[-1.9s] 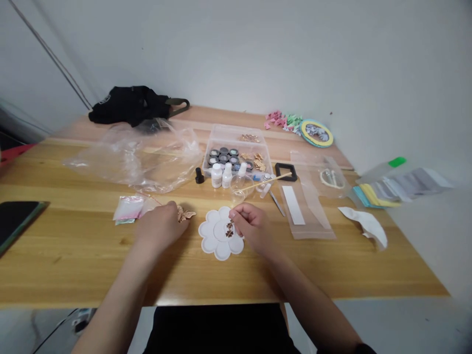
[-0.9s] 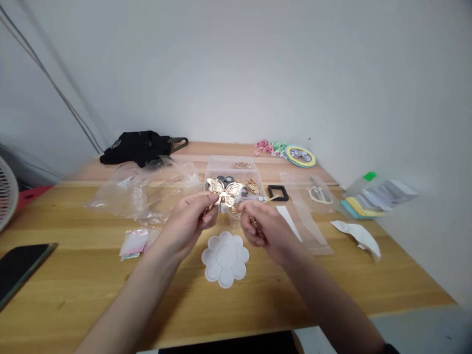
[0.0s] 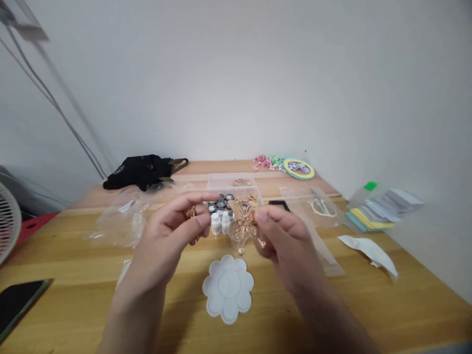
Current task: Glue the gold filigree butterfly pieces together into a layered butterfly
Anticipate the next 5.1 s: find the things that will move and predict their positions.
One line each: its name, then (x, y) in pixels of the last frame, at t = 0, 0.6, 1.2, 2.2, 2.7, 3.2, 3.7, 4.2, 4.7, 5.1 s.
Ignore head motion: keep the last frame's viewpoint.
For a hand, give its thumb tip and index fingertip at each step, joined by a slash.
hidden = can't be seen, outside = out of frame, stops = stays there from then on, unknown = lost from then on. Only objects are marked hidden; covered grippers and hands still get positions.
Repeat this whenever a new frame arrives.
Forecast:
gold hairpin with dangling filigree butterfly: (244, 218) (228, 218) (232, 218) (234, 218) (232, 219) (231, 226) (229, 238) (229, 249) (242, 239) (241, 232)
gold filigree butterfly piece: (194, 217) (197, 221) hidden (203, 271) (202, 273) (199, 283) (194, 269) (197, 285) (203, 262) (203, 254)
left hand: (211, 214)/(217, 200) (223, 214)/(221, 225) (220, 224)/(212, 252) (221, 233)/(212, 269) (218, 229)/(211, 270) (223, 237)/(217, 276) (231, 258)/(220, 292) (233, 265)/(216, 301) (232, 251)/(239, 273) (232, 242)/(234, 270)
right hand: (252, 211)/(260, 234) (236, 224)/(231, 246) (254, 234)/(254, 254) (252, 241)/(250, 251) (255, 241)/(249, 245) (254, 243)/(256, 261) (253, 245)/(261, 272) (253, 243)/(255, 267) (266, 273)/(239, 251) (259, 261)/(248, 255)

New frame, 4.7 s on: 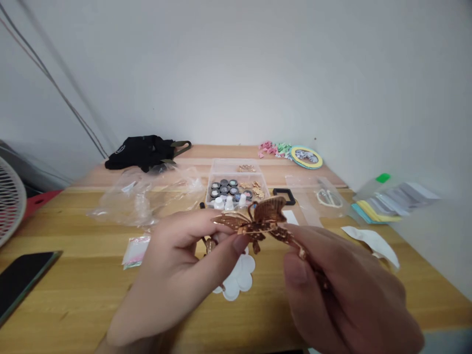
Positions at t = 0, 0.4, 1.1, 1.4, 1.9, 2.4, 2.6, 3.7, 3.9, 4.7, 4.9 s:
gold hairpin with dangling filigree butterfly: (256, 223) (254, 216) (262, 213) (263, 213) (263, 210) (260, 207) (260, 207) (260, 213) (260, 214) (246, 197) (246, 198)
gold filigree butterfly piece: (211, 246) (211, 238) (219, 241) (219, 241) (219, 238) (215, 234) (216, 233) (211, 237) (211, 237) (224, 221) (226, 205)
left hand: (243, 235)/(251, 259) (243, 226)/(244, 256) (248, 229)/(248, 258) (251, 227)/(247, 256) (254, 224)/(242, 253) (248, 218)/(240, 248) (246, 218)/(240, 248) (246, 221)/(235, 258) (249, 221)/(238, 257) (252, 194)/(243, 193) (248, 198)/(240, 198)
right hand: (285, 262)/(256, 237) (275, 248)/(264, 241) (268, 208)/(292, 248) (268, 212)/(289, 251) (271, 208)/(292, 247) (270, 216)/(276, 243) (270, 216)/(279, 244) (276, 214)/(297, 258) (278, 213)/(297, 254) (238, 197)/(243, 217) (244, 196)/(244, 200)

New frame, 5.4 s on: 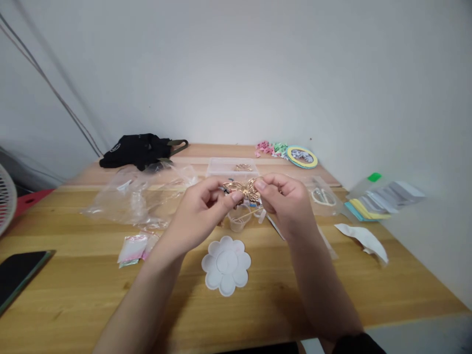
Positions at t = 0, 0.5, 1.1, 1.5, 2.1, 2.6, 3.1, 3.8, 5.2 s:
gold hairpin with dangling filigree butterfly: (246, 193) (244, 197) (247, 196) (251, 192) (242, 218) (241, 240) (236, 249) (232, 251) (238, 253)
gold filigree butterfly piece: (226, 189) hidden hidden hidden (226, 191) (235, 206) (231, 221) (227, 225) (232, 223)
left hand: (244, 194)/(240, 192) (248, 204)/(230, 226) (246, 210)/(229, 226) (243, 194)/(242, 204) (238, 195)/(235, 178) (236, 210)/(239, 198) (232, 222)/(229, 217) (225, 219)/(222, 229) (227, 227)/(227, 233)
right hand: (254, 181)/(256, 191) (256, 182)/(262, 198) (261, 184)/(261, 196) (262, 180)/(262, 189) (237, 198)/(251, 209) (239, 213)/(236, 217) (232, 226)/(234, 232) (231, 231)/(232, 237) (234, 231)/(232, 238)

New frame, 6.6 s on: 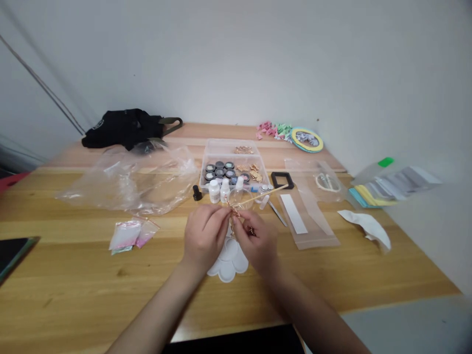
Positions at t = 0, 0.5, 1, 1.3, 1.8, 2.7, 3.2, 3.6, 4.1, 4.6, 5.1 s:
gold hairpin with dangling filigree butterfly: (246, 227) (237, 233) (236, 239) (238, 239) (235, 255) (236, 242) (241, 257) (237, 251) (238, 249) (238, 248) (236, 246)
gold filigree butterfly piece: (231, 208) (223, 208) (226, 212) (226, 211) (213, 221) (227, 208) (228, 212) (221, 206) stops
left hand: (226, 217)/(234, 213) (227, 210)/(219, 209) (229, 213)/(221, 210) (227, 211)/(224, 214) (219, 215)/(214, 225) (228, 211)/(228, 213) (231, 216)/(225, 203) (222, 206)/(215, 198) (224, 208)/(216, 195) (224, 208)/(216, 196) (222, 207)/(216, 199)
right hand: (235, 218)/(230, 216) (236, 217)/(230, 216) (237, 215)/(231, 218) (239, 213)/(232, 216) (225, 225)/(223, 232) (231, 214)/(230, 219) (228, 221)/(228, 230) (228, 216)/(222, 222) (227, 216)/(224, 219) (227, 215)/(224, 218) (229, 213)/(225, 215)

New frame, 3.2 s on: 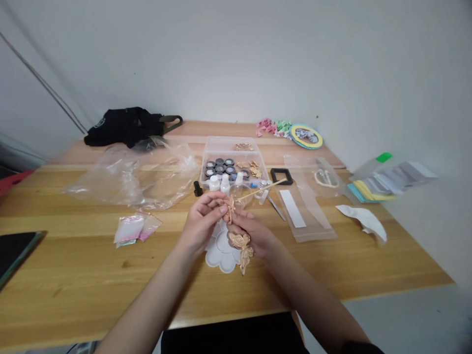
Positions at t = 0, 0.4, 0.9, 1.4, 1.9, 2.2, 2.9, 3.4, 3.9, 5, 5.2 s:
gold hairpin with dangling filigree butterfly: (240, 246) (237, 242) (237, 240) (238, 238) (235, 237) (234, 236) (236, 223) (235, 226) (235, 227) (238, 231) (239, 231)
gold filigree butterfly piece: (228, 205) (222, 199) (224, 197) (223, 196) (223, 197) (221, 195) (210, 196) (214, 200) (217, 200) (224, 202) (226, 203)
left hand: (231, 207)/(225, 197) (222, 199)/(215, 192) (224, 201)/(216, 188) (224, 201)/(216, 190) (223, 200)/(216, 193) (218, 200)/(224, 198) (213, 197)/(209, 195) (217, 202)/(211, 199) (219, 200)/(215, 200) (225, 202)/(222, 201) (226, 204)/(223, 202)
right hand: (228, 212)/(228, 222) (228, 208)/(222, 214) (227, 209)/(224, 212) (227, 207)/(224, 211) (229, 206)/(225, 208) (226, 207)/(224, 209) (225, 217)/(221, 213) (228, 214)/(223, 214) (229, 213)/(223, 215) (238, 203)/(237, 208) (238, 203)/(238, 209)

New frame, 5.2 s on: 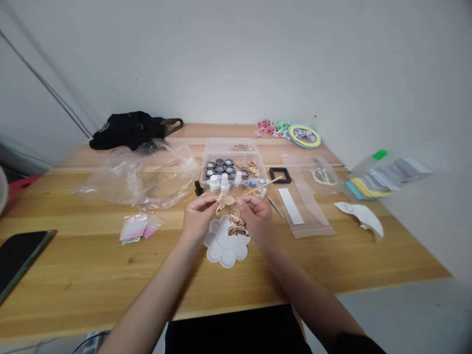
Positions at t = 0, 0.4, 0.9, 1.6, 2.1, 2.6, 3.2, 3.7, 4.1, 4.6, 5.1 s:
gold hairpin with dangling filigree butterfly: (237, 226) (237, 225) (239, 217) (240, 222) (239, 227) stops
gold filigree butterfly piece: (225, 201) (226, 202) (229, 201) (227, 200) (229, 200) (230, 201) (228, 204) (225, 203) (226, 204) (226, 204) (190, 208)
left hand: (225, 201)/(222, 199) (225, 202)/(222, 200) (226, 204)/(225, 196) (226, 206)/(225, 199) (225, 206)/(227, 201) (226, 206)/(230, 203) (225, 203)/(225, 202) (220, 202)/(221, 204) (221, 202)/(221, 206) (220, 201)/(222, 207) (193, 206)/(192, 212)

